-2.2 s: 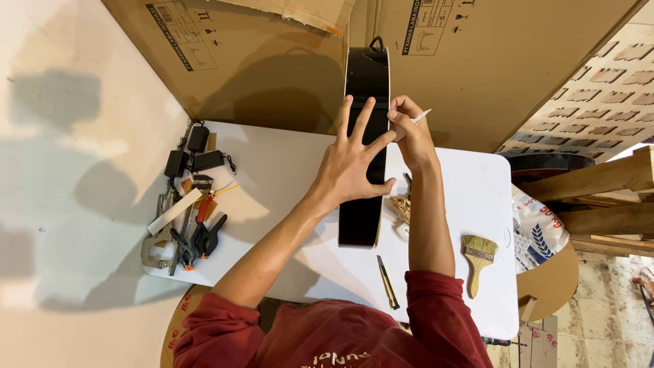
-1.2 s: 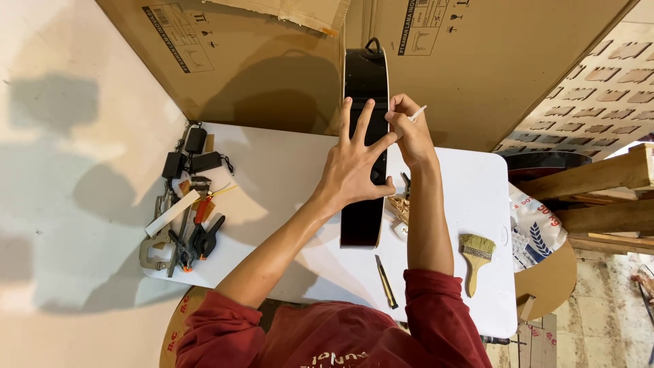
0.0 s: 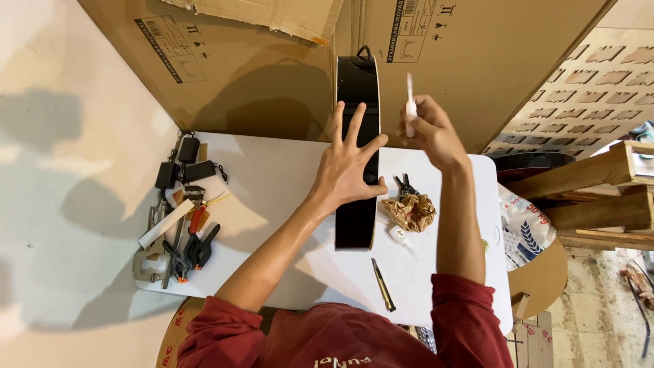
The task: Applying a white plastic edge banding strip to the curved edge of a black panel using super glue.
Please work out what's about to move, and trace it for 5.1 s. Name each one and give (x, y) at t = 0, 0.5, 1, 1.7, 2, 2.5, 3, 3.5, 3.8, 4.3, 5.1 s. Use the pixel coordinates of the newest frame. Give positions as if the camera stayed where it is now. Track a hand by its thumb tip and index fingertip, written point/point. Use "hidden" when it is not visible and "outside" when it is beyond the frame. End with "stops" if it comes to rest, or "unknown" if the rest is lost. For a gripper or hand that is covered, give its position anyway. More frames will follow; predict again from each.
white super glue bottle with long nozzle: (411, 114) (435, 110) (424, 107) (426, 108) (427, 109) (427, 108) (426, 111) (415, 91) (391, 81) (390, 83) (394, 148)
left hand: (382, 183)/(383, 141) (382, 183)/(384, 140) (382, 182)/(385, 140) (382, 186)/(385, 144) (382, 187)/(384, 144) (382, 187)/(384, 145) (381, 186)/(383, 144) (381, 186)/(384, 145) (380, 186)/(382, 144) (380, 187)/(382, 145) (381, 156)/(386, 116)
right hand: (407, 119)/(404, 105) (438, 111)/(428, 100) (426, 108)/(415, 99) (429, 107)/(418, 101) (430, 108)/(418, 102) (429, 107)/(418, 101) (428, 113)/(419, 104) (409, 100)/(408, 78) (373, 94)/(390, 64) (376, 95)/(389, 68) (374, 175)/(387, 134)

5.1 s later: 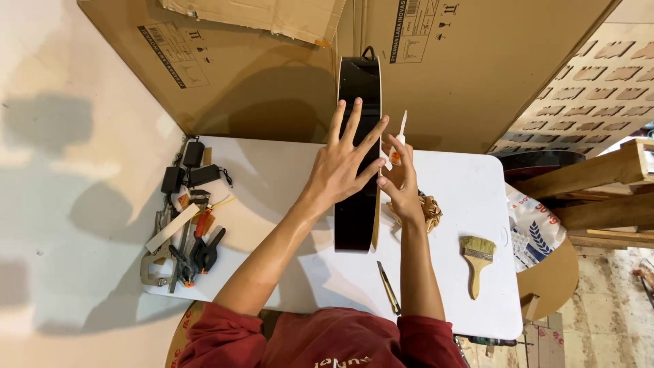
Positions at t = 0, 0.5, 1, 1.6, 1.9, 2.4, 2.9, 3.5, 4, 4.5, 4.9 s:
white super glue bottle with long nozzle: (398, 149) (406, 147) (412, 149) (406, 152) (403, 151) (399, 153) (400, 154) (412, 92) (392, 76) (403, 73) (402, 137)
left hand: (384, 158)/(388, 118) (388, 165)/(380, 112) (385, 158)/(380, 114) (388, 157)/(391, 118) (385, 156)/(388, 119) (387, 157)/(392, 124) (392, 159)/(392, 126) (384, 158)/(385, 136) (383, 156)/(382, 136) (384, 159)/(389, 126) (388, 157)/(390, 117)
right hand: (377, 177)/(391, 135) (376, 174)/(397, 135) (381, 170)/(406, 135) (382, 170)/(404, 139) (378, 172)/(399, 139) (378, 175)/(397, 141) (384, 172)/(401, 143) (397, 104)/(406, 77) (377, 84)/(383, 58) (384, 85)/(397, 53) (368, 184)/(398, 121)

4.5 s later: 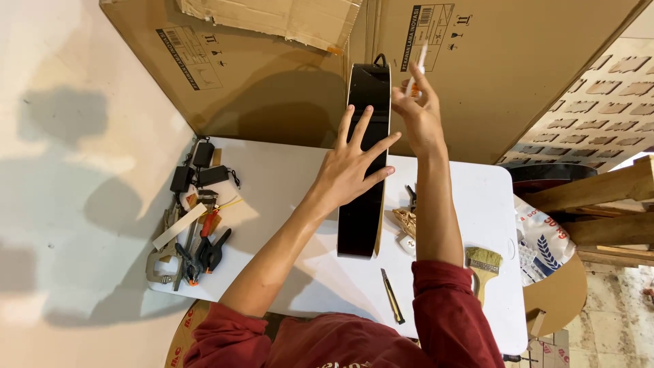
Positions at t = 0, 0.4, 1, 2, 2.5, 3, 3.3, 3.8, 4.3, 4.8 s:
white super glue bottle with long nozzle: (415, 83) (411, 146) (422, 146) (419, 152) (418, 157) (413, 157) (415, 157) (421, 161) (415, 161) (415, 164)
right hand: (395, 95)/(409, 63) (376, 192)/(408, 130) (392, 182)/(419, 133) (390, 182)/(417, 136) (393, 185)/(422, 142) (385, 185)/(413, 140) (386, 185)/(414, 142) (395, 184)/(424, 143) (384, 185)/(416, 144) (385, 185)/(416, 146)

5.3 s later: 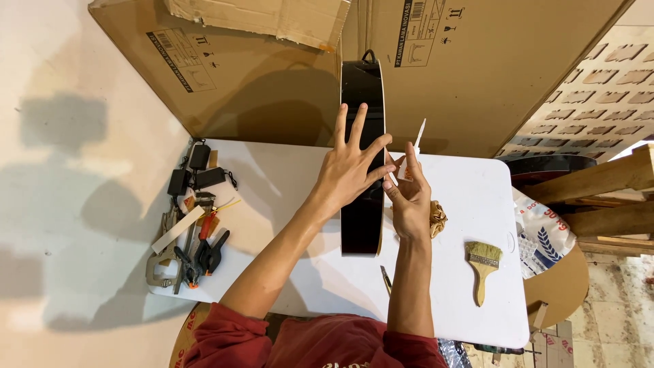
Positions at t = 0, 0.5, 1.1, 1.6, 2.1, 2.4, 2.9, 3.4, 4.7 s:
white super glue bottle with long nozzle: (410, 160) (427, 142) (402, 80) (411, 75) (405, 79) (401, 78) (402, 79) (406, 79) (392, 98)
left hand: (394, 165)/(387, 140) (389, 168)/(390, 140) (387, 169)/(387, 141) (388, 168)/(389, 143) (388, 170)/(389, 143) (388, 172)/(391, 145) (387, 173)/(389, 146) (398, 177)/(394, 137) (384, 167)/(379, 122)
right hand: (381, 181)/(411, 144) (410, 170)/(426, 124) (381, 97)/(399, 64) (391, 85)/(408, 61) (382, 88)/(395, 66) (384, 89)/(392, 67) (383, 93)/(393, 64) (387, 94)/(400, 61) (371, 132)/(390, 80)

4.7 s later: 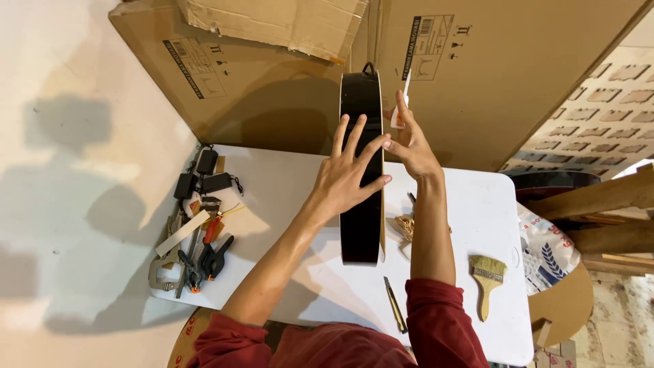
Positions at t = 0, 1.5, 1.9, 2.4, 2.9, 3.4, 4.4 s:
white super glue bottle with long nozzle: (400, 110) (408, 115) (409, 117) (409, 119) (407, 122) (417, 110) (439, 100)
left hand: (391, 177)/(388, 134) (400, 183)/(391, 132) (402, 184)/(393, 132) (401, 180)/(396, 148) (393, 177)/(389, 156) (393, 179)/(394, 160) (392, 181)/(393, 162)
right hand: (378, 143)/(399, 93) (386, 158)/(408, 98) (386, 160)/(410, 96) (391, 157)/(409, 99) (404, 154)/(407, 106) (406, 125)/(413, 94) (435, 103)/(443, 87)

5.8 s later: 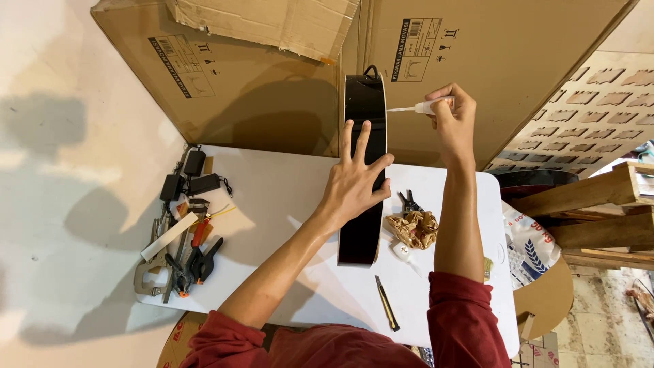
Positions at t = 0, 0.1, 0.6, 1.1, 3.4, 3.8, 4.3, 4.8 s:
white super glue bottle with long nozzle: (431, 106) (431, 106) (431, 107) (437, 106) (461, 366) (499, 221) (425, 219) (398, 227)
left hand: (385, 181)/(386, 164) (386, 182)/(386, 163) (386, 181)/(386, 163) (386, 181)/(386, 164) (386, 178)/(385, 160) (384, 173)/(386, 157) (385, 181)/(383, 164) (372, 196)/(354, 151)
right hand: (433, 105)/(428, 98) (431, 105)/(426, 98) (432, 106)/(426, 98) (438, 106)/(433, 98) outside (473, 272)/(460, 259) (406, 221)/(404, 202) (358, 246)/(385, 210)

